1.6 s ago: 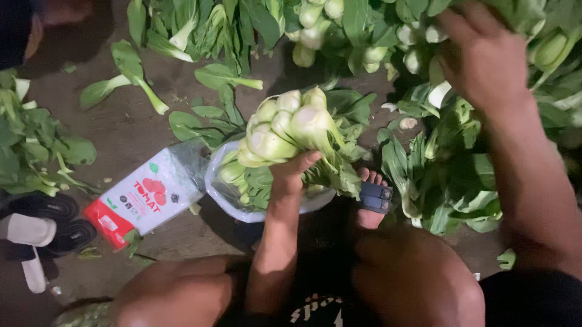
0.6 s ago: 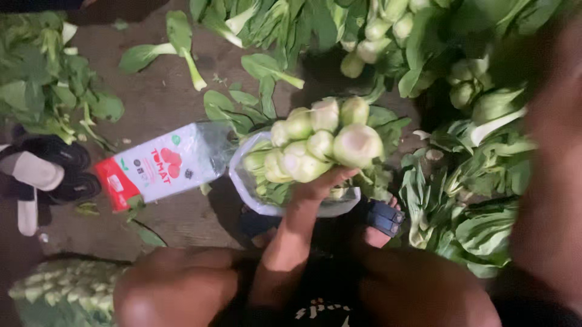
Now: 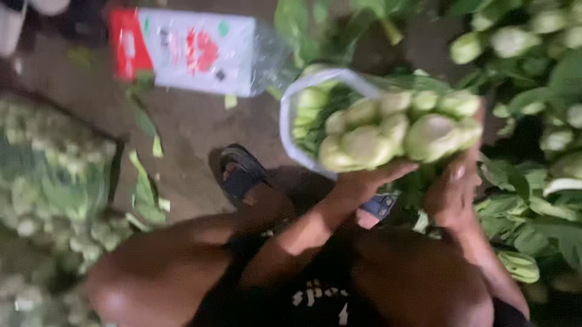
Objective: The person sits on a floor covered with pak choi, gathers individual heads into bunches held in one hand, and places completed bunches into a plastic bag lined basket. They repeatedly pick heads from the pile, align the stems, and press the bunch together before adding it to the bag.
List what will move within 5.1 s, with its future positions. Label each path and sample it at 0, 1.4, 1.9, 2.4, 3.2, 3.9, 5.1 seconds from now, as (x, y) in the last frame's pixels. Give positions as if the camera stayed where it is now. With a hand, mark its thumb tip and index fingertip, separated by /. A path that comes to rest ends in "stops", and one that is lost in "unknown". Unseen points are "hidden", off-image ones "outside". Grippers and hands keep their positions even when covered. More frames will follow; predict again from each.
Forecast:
clear plastic bag with rolled rim: (323, 118) (328, 118) (320, 114) (310, 108) (325, 113) (309, 115) (331, 115)
bunch of pak choi: (400, 132) (327, 121) (333, 128) (323, 137) (340, 111) (326, 141) (329, 143)
left hand: (415, 172)/(414, 151) (299, 103)/(299, 100) unknown
right hand: (467, 166)/(463, 117) (323, 160)/(335, 88) (330, 83)/(329, 78) (312, 91)/(319, 59) (317, 157)/(310, 148) (318, 103)/(311, 88) (330, 89)/(329, 80)

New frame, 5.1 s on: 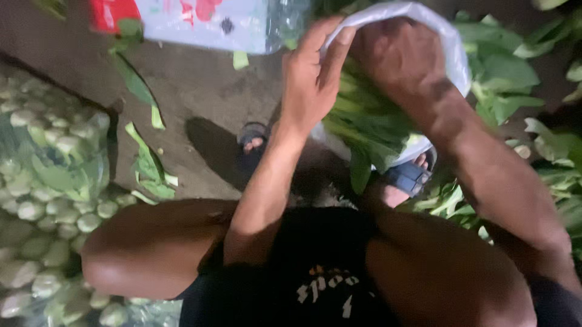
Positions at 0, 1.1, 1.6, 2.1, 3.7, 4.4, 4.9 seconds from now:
clear plastic bag with rolled rim: (400, 82) (410, 97) stops
bunch of pak choi: (373, 114) (386, 100) (409, 97) stops
bunch of pak choi: hidden hidden outside (470, 119) (438, 137) (433, 107) (416, 121)
left hand: (349, 37)/(354, 18) (350, 130)/(389, 72) (546, 151)/outside (526, 148)/(535, 91) (479, 182)/(478, 99) (457, 152)/(456, 125) (445, 153)/(450, 132)
right hand: (376, 41)/(375, 29) (512, 77)/(542, 57) outside outside unknown

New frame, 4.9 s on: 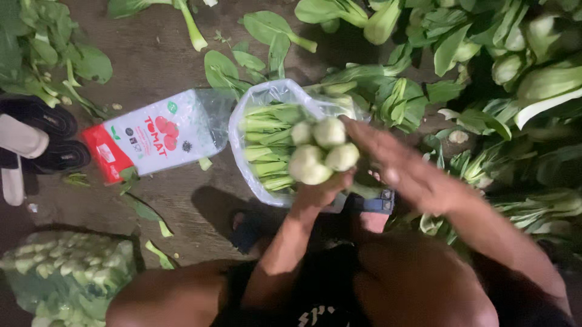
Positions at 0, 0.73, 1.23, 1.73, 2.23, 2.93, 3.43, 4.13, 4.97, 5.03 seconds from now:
bunch of pak choi: (323, 152) (304, 164) (310, 150) (325, 150) (340, 147) (308, 155) (291, 155) (287, 164) stops
single pak choi head: hidden hidden hidden hidden (406, 77) (406, 77) (375, 99) (462, 207) (495, 292) (495, 292)
handful of loose pak choi leaves: (391, 95) (391, 95) (391, 95) (391, 95) (391, 95) (391, 95) (391, 95) (391, 95) (383, 111) (388, 128)
left hand: (357, 165)/(353, 148) (337, 191)/(338, 159) (335, 172)/(327, 149) (357, 174)/(337, 119) (366, 170)/(351, 124) (338, 184)/(325, 148) (317, 174)/(300, 140) (302, 188)/(291, 156) (297, 194)/(288, 161) (295, 194)/(287, 160)
right hand: (386, 162)/(360, 119) (543, 57)/outside outside (579, 69)/outside (397, 164)/(415, 112) (374, 138)/(357, 86) (377, 121)/(381, 96) (450, 233)/(431, 201) (398, 145)/(389, 115) (402, 155)/(403, 132)

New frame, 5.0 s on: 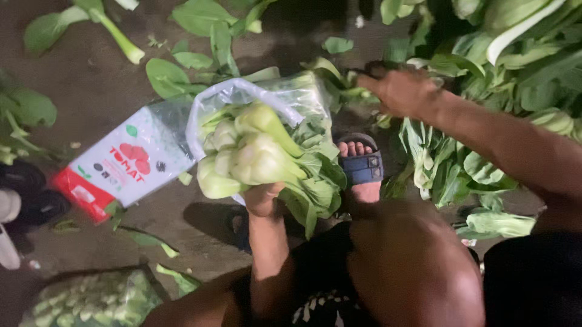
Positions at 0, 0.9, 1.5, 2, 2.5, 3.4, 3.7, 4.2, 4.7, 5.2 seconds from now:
clear plastic bag with rolled rim: (255, 123) (255, 123) (255, 123) (255, 123) (255, 123) (255, 123) (255, 123) (266, 126) (291, 108) (294, 109)
bunch of pak choi: (256, 154) (263, 153) (268, 140) (252, 149) (235, 148) (273, 129) (298, 126) (147, 184) (314, 102) (328, 118)
handful of loose pak choi leaves: (355, 86) (424, 166) hidden hidden hidden hidden hidden hidden hidden hidden
pair of pak choi heads: hidden hidden hidden hidden outside (357, 88) (355, 86) hidden hidden hidden
left hand: (276, 181)/(260, 148) (280, 175)/(264, 144) (301, 167)/(277, 129) (295, 170)/(271, 140) (288, 160)/(263, 131) (325, 155)/(305, 119) (360, 169)/(342, 117) (224, 191)/(192, 156) (314, 140)/(296, 89) (333, 102)/(305, 76)
right hand: (378, 109)/(374, 85) (400, 177)/(403, 159) (358, 65)/(358, 49) unknown

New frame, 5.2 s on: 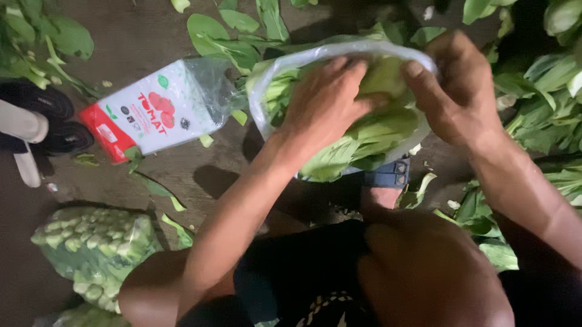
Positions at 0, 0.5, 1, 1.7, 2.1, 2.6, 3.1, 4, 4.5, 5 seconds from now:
clear plastic bag with rolled rim: (338, 104) (339, 102) (340, 104) (349, 101) (341, 102) (344, 93) (324, 111) (314, 129) stops
bunch of pak choi: (373, 123) (373, 120) (358, 124) (356, 107) (343, 101) (324, 115) stops
bunch of pak choi: hidden hidden hidden hidden hidden hidden hidden (306, 14) (195, 106) (261, 77)
left hand: (381, 105)/(357, 69) (363, 91)/(366, 65) (344, 74)/(350, 69) (406, 78)/(395, 35) (415, 105)/(405, 64) (271, 130)/(267, 129) (249, 129)/(223, 120) (316, 35)/outside (230, 112)/(208, 70) (289, 107)/(228, 43)
right hand: (408, 73)/(423, 73) (426, 62)/(429, 75) (406, 64)/(421, 91) (411, 128)/(399, 132) (417, 141)/(410, 159) (423, 59)/(432, 59) outside outside unknown

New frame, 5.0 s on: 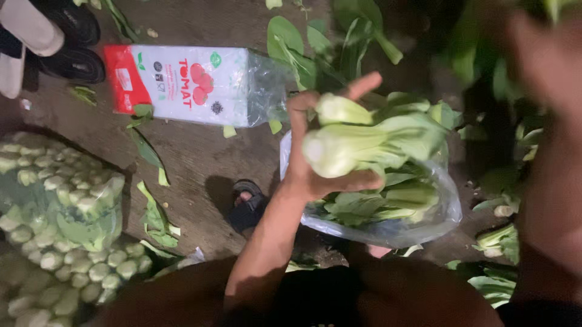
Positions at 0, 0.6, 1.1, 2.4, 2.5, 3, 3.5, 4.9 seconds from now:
bunch of pak choi: (355, 141) (410, 186) (445, 209) (390, 199) (385, 191) (367, 192) (387, 207) hidden
left hand: (371, 180)/(334, 95) (427, 232)/(423, 158) (432, 251)/(439, 171) (402, 239)/(407, 193) (399, 229)/(402, 189) (373, 221)/(384, 178) (398, 248)/(404, 205) unknown
right hand: (457, 95)/(479, 56) (506, 271)/(543, 174) (478, 263)/(532, 204) unknown

